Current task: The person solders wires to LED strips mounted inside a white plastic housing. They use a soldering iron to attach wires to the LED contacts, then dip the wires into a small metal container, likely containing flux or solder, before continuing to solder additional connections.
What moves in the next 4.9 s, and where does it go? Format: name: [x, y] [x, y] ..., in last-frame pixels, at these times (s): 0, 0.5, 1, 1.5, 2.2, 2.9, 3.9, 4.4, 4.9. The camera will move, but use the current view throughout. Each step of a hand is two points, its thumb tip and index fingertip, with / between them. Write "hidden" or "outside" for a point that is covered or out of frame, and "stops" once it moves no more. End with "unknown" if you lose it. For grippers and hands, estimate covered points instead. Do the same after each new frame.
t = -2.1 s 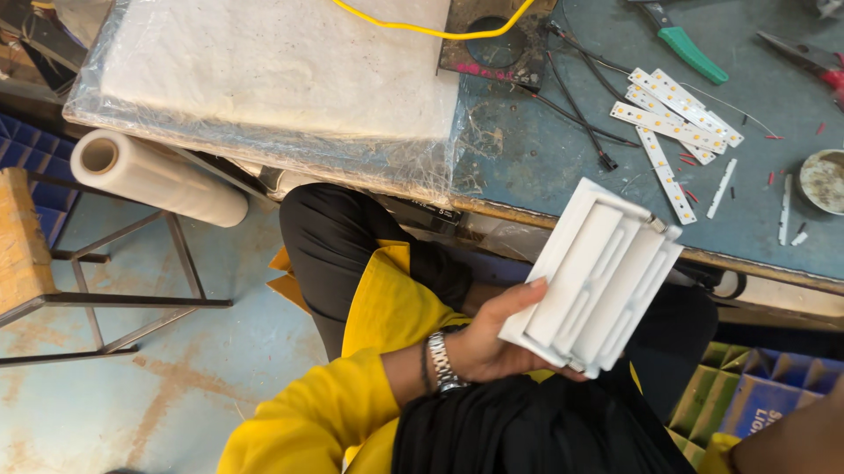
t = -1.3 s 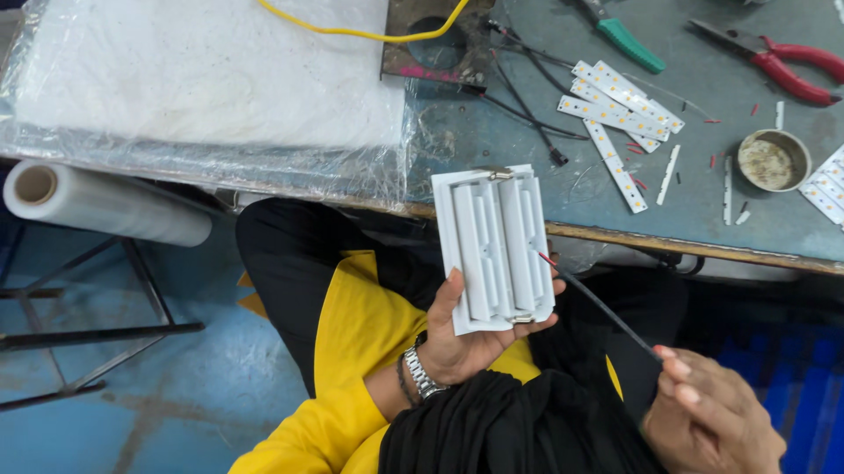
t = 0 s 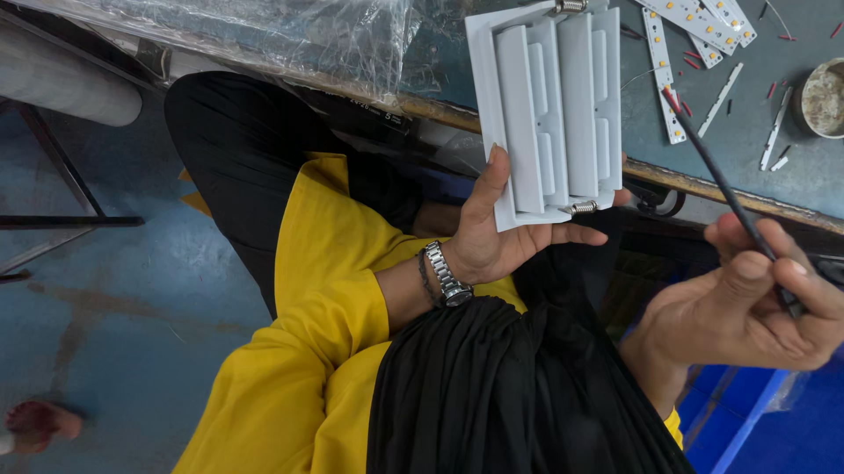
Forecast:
white plastic light housing: [546, 113] [545, 111] [550, 116] [514, 119] [468, 127] [434, 135] [430, 133] [436, 143] [453, 146]
black connector cable with red tip: [738, 211] [734, 204] [713, 210] [650, 251] [569, 241] [525, 252] [531, 248] [577, 241] [597, 248]
left hand: [489, 147]/[592, 145] [485, 152]/[595, 139] [489, 159]/[596, 152] [441, 146]/[572, 138] [405, 189]/[514, 129] [373, 214]/[477, 118] [370, 214]/[477, 115] [382, 217]/[484, 125] [398, 233]/[505, 143]
right hand: [756, 255]/[795, 263] [759, 252]/[797, 264] [739, 258]/[774, 271] [677, 291]/[703, 305] [573, 279]/[607, 300] [532, 313]/[558, 321] [561, 344]/[572, 328] [599, 347]/[611, 317] [600, 317]/[642, 304]

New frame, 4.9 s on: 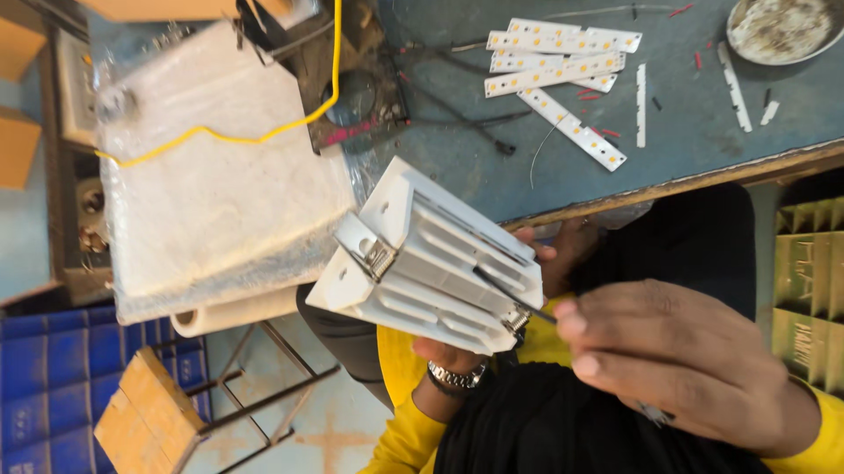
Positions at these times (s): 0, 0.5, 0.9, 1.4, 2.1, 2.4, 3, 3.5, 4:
white plastic light housing: [429, 261] [444, 267] [449, 259] [400, 263] [401, 256] [413, 251] [438, 211] [478, 200] [477, 207]
black connector cable with red tip: [534, 311] [537, 332] [515, 270] [458, 267] [461, 253] [484, 252] [502, 220] [554, 224] [559, 230]
black connector cable with red tip: [468, 122] [468, 122] [468, 122] [468, 122] [557, 13] [613, 24] [559, 288] [544, 343] [547, 339]
left hand: [405, 350]/[483, 227] [427, 351]/[507, 242] [446, 345]/[498, 269] [370, 324]/[444, 240] [363, 308]/[441, 241] [380, 310]/[460, 237] [394, 268]/[486, 200] [446, 260]/[495, 214] [449, 267]/[499, 221]
right hand: [581, 372]/[587, 353] [514, 314]/[550, 324] [479, 295]/[486, 265] [507, 104]/[493, 88] [570, 65]/[549, 40] [603, 81]/[596, 53] [589, 304]/[564, 286] [505, 302]/[499, 316] [501, 298]/[498, 307]

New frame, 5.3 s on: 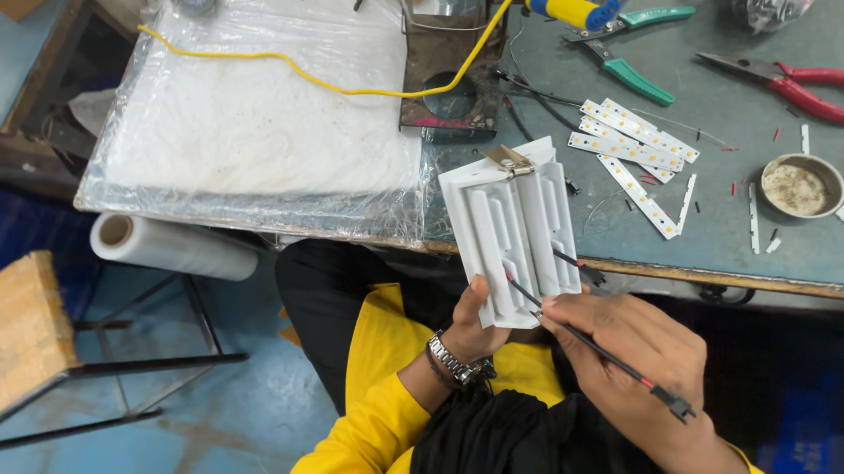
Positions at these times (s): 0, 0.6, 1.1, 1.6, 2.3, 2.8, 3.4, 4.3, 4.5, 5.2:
white plastic light housing: [512, 232] [503, 235] [499, 235] [502, 240] [504, 233] [507, 237] [507, 237] [570, 257] [588, 260] [603, 259]
black connector cable with red tip: [578, 266] [552, 279] [546, 281] [556, 275] [551, 269] [556, 279] [552, 285] [645, 294] [660, 279] [568, 231]
black connector cable with red tip: [596, 348] [587, 342] [578, 347] [576, 328] [590, 339] [576, 344] [571, 328] [669, 344] [687, 352] [627, 316]
left hand: [478, 279]/[520, 264] [466, 287]/[543, 229] [463, 289]/[530, 242] [463, 294]/[522, 283] [461, 285]/[524, 253] [468, 287]/[528, 249] [467, 290]/[532, 247] [533, 301]/[579, 290] [544, 298]/[581, 296] [550, 309]/[588, 283]
right hand: [551, 321]/[556, 301] [542, 324]/[548, 302] [542, 328]/[550, 303] [525, 331]/[561, 280] [561, 346]/[579, 328] [540, 351]/[559, 330] [547, 333]/[562, 315] [612, 311]/[671, 301] [634, 324]/[685, 317] [624, 326]/[653, 318]

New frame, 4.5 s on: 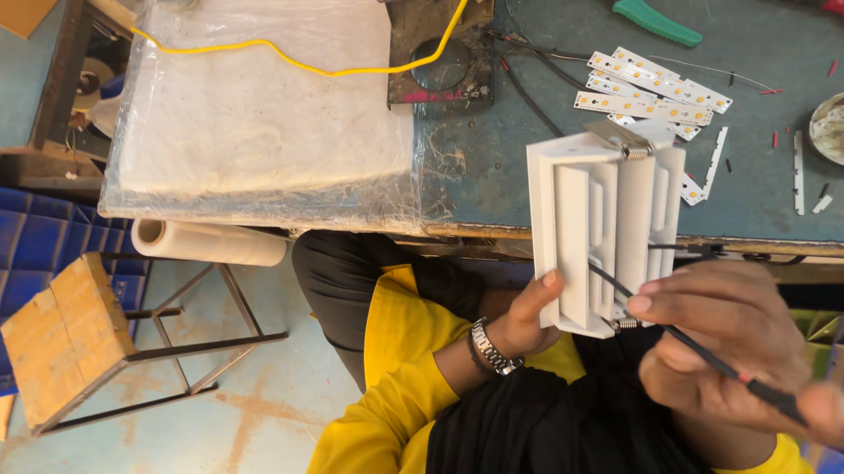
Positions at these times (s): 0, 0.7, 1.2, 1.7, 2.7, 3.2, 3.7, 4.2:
white plastic light housing: [604, 230] [614, 237] [550, 178] [466, 155] [445, 183] [434, 165] [430, 180] [408, 191]
black connector cable with red tip: [686, 248] [574, 204] [480, 167] [475, 144] [466, 101] [483, 100] [482, 105] [479, 162]
black connector cable with red tip: [692, 345] [613, 335] [465, 237] [390, 150] [430, 217] [404, 173] [379, 129] [353, 163]
left hand: [556, 275]/[598, 269] [558, 289]/[603, 257] [544, 251]/[526, 173] [477, 215]/[430, 145] [451, 238]/[457, 165] [416, 212]/[442, 152] [425, 149]/[431, 145] [365, 129]/[371, 126]
right hand: [640, 309]/[693, 304] [627, 313]/[657, 305] [617, 203]/[622, 174] [494, 193]/[478, 175] [457, 109]/[461, 117] [490, 90]/[483, 103] [482, 103]/[476, 112] [496, 160]/[492, 152]

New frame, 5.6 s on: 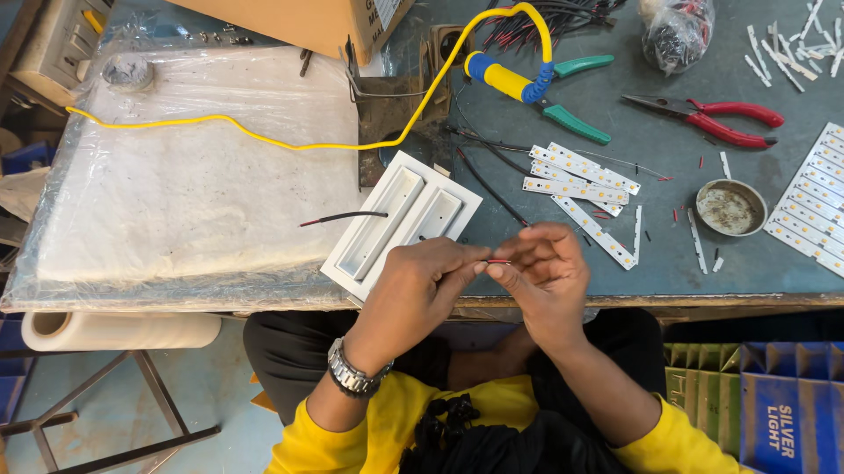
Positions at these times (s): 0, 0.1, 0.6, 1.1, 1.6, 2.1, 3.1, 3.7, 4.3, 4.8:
black connector cable with red tip: [475, 258] [476, 258] [475, 261] [480, 267] [480, 265] [477, 262] [467, 257] [471, 244] [464, 239] [464, 239]
small round metal tin: [731, 208] [731, 208] [731, 208] [731, 208] [731, 208] [731, 208] [731, 208] [562, 230] [537, 223] [531, 220]
left hand: [477, 270]/[484, 251] [481, 268]/[484, 255] [486, 270]/[487, 259] [495, 271]/[494, 262] [497, 269]/[494, 261] [494, 270]/[491, 261] [485, 260]/[489, 248] [485, 247]/[482, 242] stops
right hand: [496, 269]/[520, 241] [501, 269]/[523, 249] [505, 286]/[509, 251] [511, 281]/[522, 254] [517, 274]/[515, 265] [517, 272]/[510, 267] [698, 249]/[804, 187] [547, 272]/[636, 188] [525, 265]/[598, 188] [518, 261]/[584, 188]

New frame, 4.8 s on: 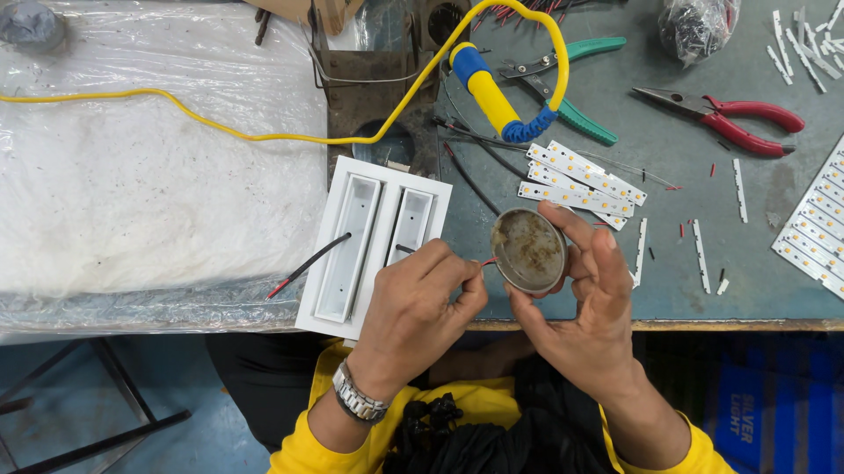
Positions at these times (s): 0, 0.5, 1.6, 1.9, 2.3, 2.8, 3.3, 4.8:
small round metal tin: [530, 250] [539, 246] [535, 248] [537, 253] [542, 270] [539, 281] [539, 281] [539, 291]
left hand: [476, 278]/[468, 277] [478, 277]/[473, 275] [482, 278]/[476, 276] [482, 277]/[478, 272] stops
right hand: [511, 289]/[601, 231] [520, 281]/[619, 227] [517, 279]/[609, 233] [523, 281]/[608, 236] [532, 296]/[627, 251] [533, 303]/[614, 266] [533, 306]/[614, 264] [535, 309]/[608, 274]

